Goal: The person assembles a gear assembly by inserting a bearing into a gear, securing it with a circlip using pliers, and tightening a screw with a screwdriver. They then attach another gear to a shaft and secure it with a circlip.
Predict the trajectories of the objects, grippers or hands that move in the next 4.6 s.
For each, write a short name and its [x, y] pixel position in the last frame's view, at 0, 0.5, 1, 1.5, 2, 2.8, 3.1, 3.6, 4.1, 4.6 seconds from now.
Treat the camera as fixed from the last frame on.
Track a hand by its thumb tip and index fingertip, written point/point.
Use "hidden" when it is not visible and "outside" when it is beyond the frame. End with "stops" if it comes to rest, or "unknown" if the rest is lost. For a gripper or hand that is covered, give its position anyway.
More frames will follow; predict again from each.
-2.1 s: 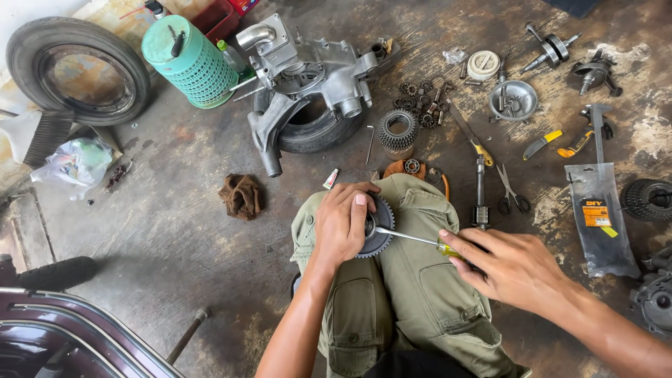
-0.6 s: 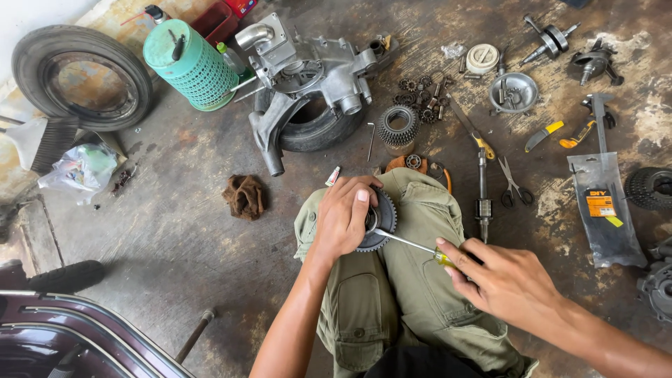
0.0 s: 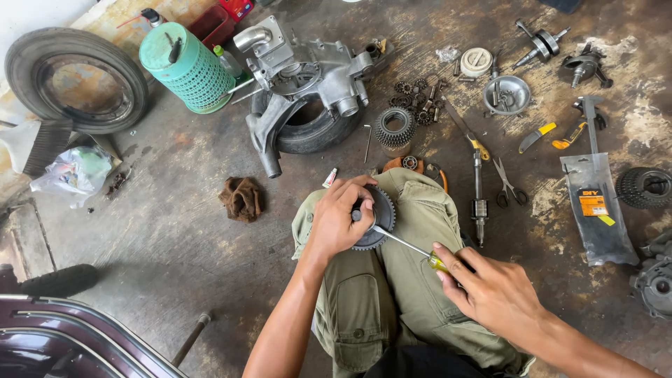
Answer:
right hand: [445, 272]/[437, 244] [445, 272]/[434, 247] [442, 281]/[433, 251] [447, 275]/[438, 249] [441, 276]/[435, 247] [441, 280]/[443, 239] [442, 275]/[454, 263] [442, 279]/[452, 263] [440, 283]/[439, 255] [441, 287]/[439, 260]

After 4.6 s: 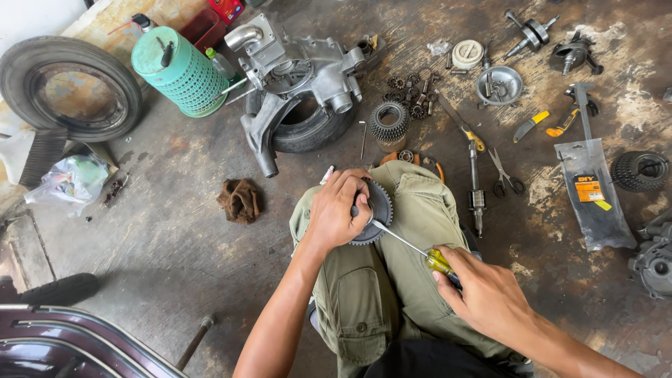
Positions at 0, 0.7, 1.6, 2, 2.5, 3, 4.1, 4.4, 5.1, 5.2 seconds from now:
yellow-handled flat screwdriver: [422, 253] [418, 256] [419, 255] [424, 262] [415, 265] [411, 268] [401, 273] [411, 281] [420, 200] [421, 199]
steel gear shaft: hidden hidden hidden [358, 214] [361, 216] [363, 215] [366, 216] [363, 217] [370, 220] [370, 221]
left hand: [365, 200]/[363, 195] [365, 199]/[364, 194] [366, 199]/[365, 194] [385, 229]/[365, 194] [354, 239]/[373, 197] [356, 237]/[375, 199] [370, 232]/[377, 198] [375, 233]/[375, 191] [382, 235]/[353, 205] [382, 235]/[355, 210]
right hand: [441, 277]/[438, 249] [429, 277]/[412, 246] [431, 278]/[411, 241] [436, 282]/[416, 253] [431, 284]/[412, 260] [426, 283]/[407, 264] [409, 288]/[393, 266] [428, 301]/[408, 280] [425, 224]/[415, 199] [425, 224]/[415, 197]

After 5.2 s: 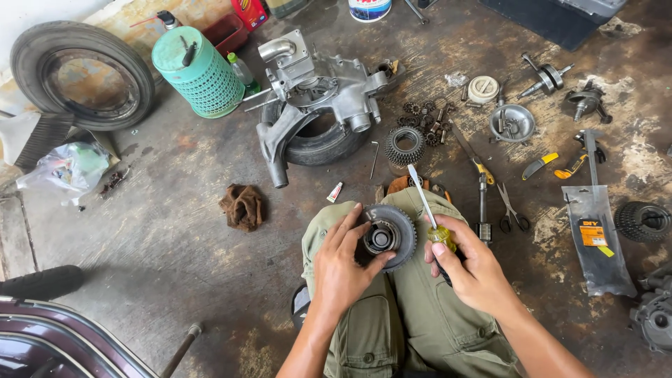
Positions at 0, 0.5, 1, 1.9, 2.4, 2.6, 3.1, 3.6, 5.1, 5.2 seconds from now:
yellow-handled flat screwdriver: [434, 224] [421, 220] [420, 223] [482, 150] [466, 189] [466, 182] [420, 170] [364, 199] [380, 201] [380, 201]
stack of steel gears marked 15: [384, 237] [383, 236] [384, 238] [379, 248] [379, 248] [379, 248] [379, 248] [379, 248] [379, 248] [375, 257]
steel gear shaft: [381, 239] [380, 239] [380, 242] [377, 251] [377, 251] [377, 251] [377, 251] [377, 251] [377, 251] [374, 259]
flat steel washer ring: hidden hidden hidden [452, 170] [434, 205] [450, 193] [403, 185] [365, 216] [356, 209] [356, 209]
thin steel circlip: hidden hidden hidden [383, 202] [389, 202] [388, 198] [374, 199] [364, 220] stops
left hand: [391, 255]/[366, 226] [389, 253]/[365, 228] [390, 256]/[369, 227] [369, 198]/[381, 191] [424, 183]/[424, 179] [431, 180]/[432, 175] [386, 183]/[388, 180] [355, 216]/[355, 216] [358, 297]/[357, 198] [364, 316]/[355, 208]
right hand: [436, 249]/[428, 221] [426, 246]/[419, 220] [425, 250]/[420, 221] [464, 176]/[476, 153] [455, 206]/[468, 194] [453, 196]/[467, 186] [415, 194]/[420, 170] [370, 217]/[366, 198] [402, 276]/[385, 194] [410, 302]/[384, 211]

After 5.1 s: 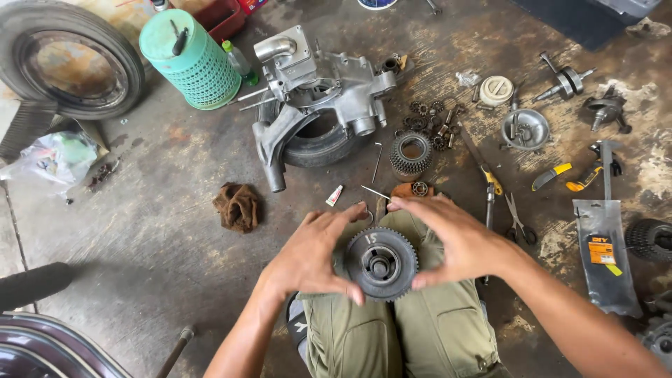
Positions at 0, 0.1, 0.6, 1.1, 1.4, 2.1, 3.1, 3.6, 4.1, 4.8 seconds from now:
stack of steel gears marked 15: [380, 264] [384, 266] [390, 263] [389, 264] [386, 262] [388, 267] [384, 239] [384, 238] [385, 242] [383, 246]
steel gear shaft: [379, 268] [383, 270] [388, 265] [385, 265] [385, 263] [388, 267] [390, 223] [389, 223] [389, 231] [387, 231]
left hand: [366, 313]/[365, 202] [370, 328]/[364, 213] [370, 302]/[370, 219] [370, 301]/[372, 221] [371, 298]/[371, 220] [374, 294]/[367, 213] [393, 285]/[364, 193] [395, 281]/[364, 196] [396, 291]/[367, 201] [395, 282]/[369, 216]
right hand: [412, 287]/[396, 197] [419, 312]/[394, 216] [406, 290]/[384, 222] [401, 283]/[374, 252] [404, 282]/[384, 227] [380, 278]/[386, 253] [386, 233]/[389, 213] [408, 244]/[382, 199] [406, 253]/[371, 202] [403, 255]/[375, 213]

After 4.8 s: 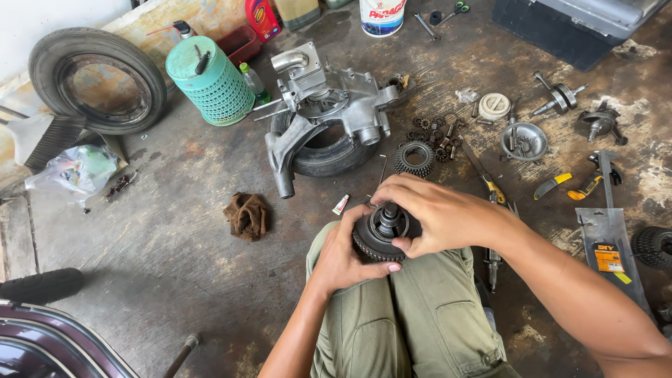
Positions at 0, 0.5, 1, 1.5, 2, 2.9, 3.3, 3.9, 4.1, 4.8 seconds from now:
stack of steel gears marked 15: [385, 232] [388, 227] [375, 224] [324, 208] [311, 200] [387, 222] [395, 239] stops
steel gear shaft: [390, 216] [393, 216] [373, 212] [319, 200] [304, 193] [390, 213] [397, 234] stops
left hand: [396, 268]/[372, 209] [403, 269]/[363, 195] [373, 248]/[344, 198] [338, 230]/[290, 202] [331, 220]/[282, 205] [384, 246]/[355, 208] [396, 265]/[351, 203] [398, 262]/[368, 207] [400, 263]/[369, 207] [384, 281]/[370, 209]
right hand: [404, 242]/[378, 203] [407, 236]/[381, 197] [410, 221]/[390, 156] [384, 171]/[392, 134] [369, 238]/[378, 228] [404, 287]/[396, 169] [404, 285]/[402, 194] [404, 290]/[399, 199] [406, 289]/[403, 195] [408, 282]/[401, 203]

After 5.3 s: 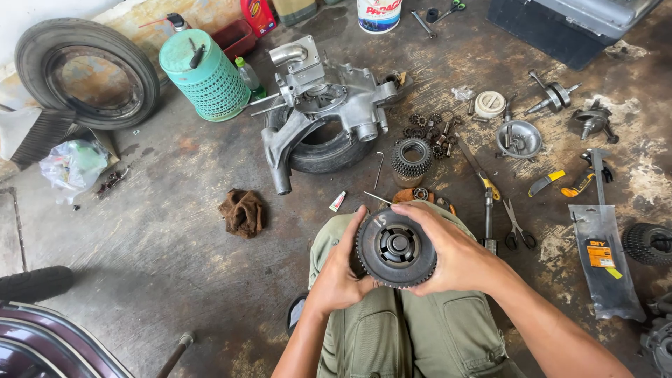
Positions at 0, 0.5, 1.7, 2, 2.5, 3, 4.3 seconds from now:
stack of steel gears marked 15: [397, 247] [395, 247] [387, 196] [385, 195] [384, 179] [390, 169] [316, 241]
left hand: [382, 282]/[364, 208] [383, 280]/[373, 220] [390, 228]/[355, 163] [379, 225]/[360, 173] [353, 194]/[356, 179] [380, 181]/[367, 186] [314, 242]/[307, 259]
right hand: [412, 289]/[397, 207] [417, 286]/[394, 209] [416, 188]/[390, 175] [412, 214]/[394, 170] [398, 205]/[399, 162] [411, 181]/[408, 162] [319, 241]/[326, 232]

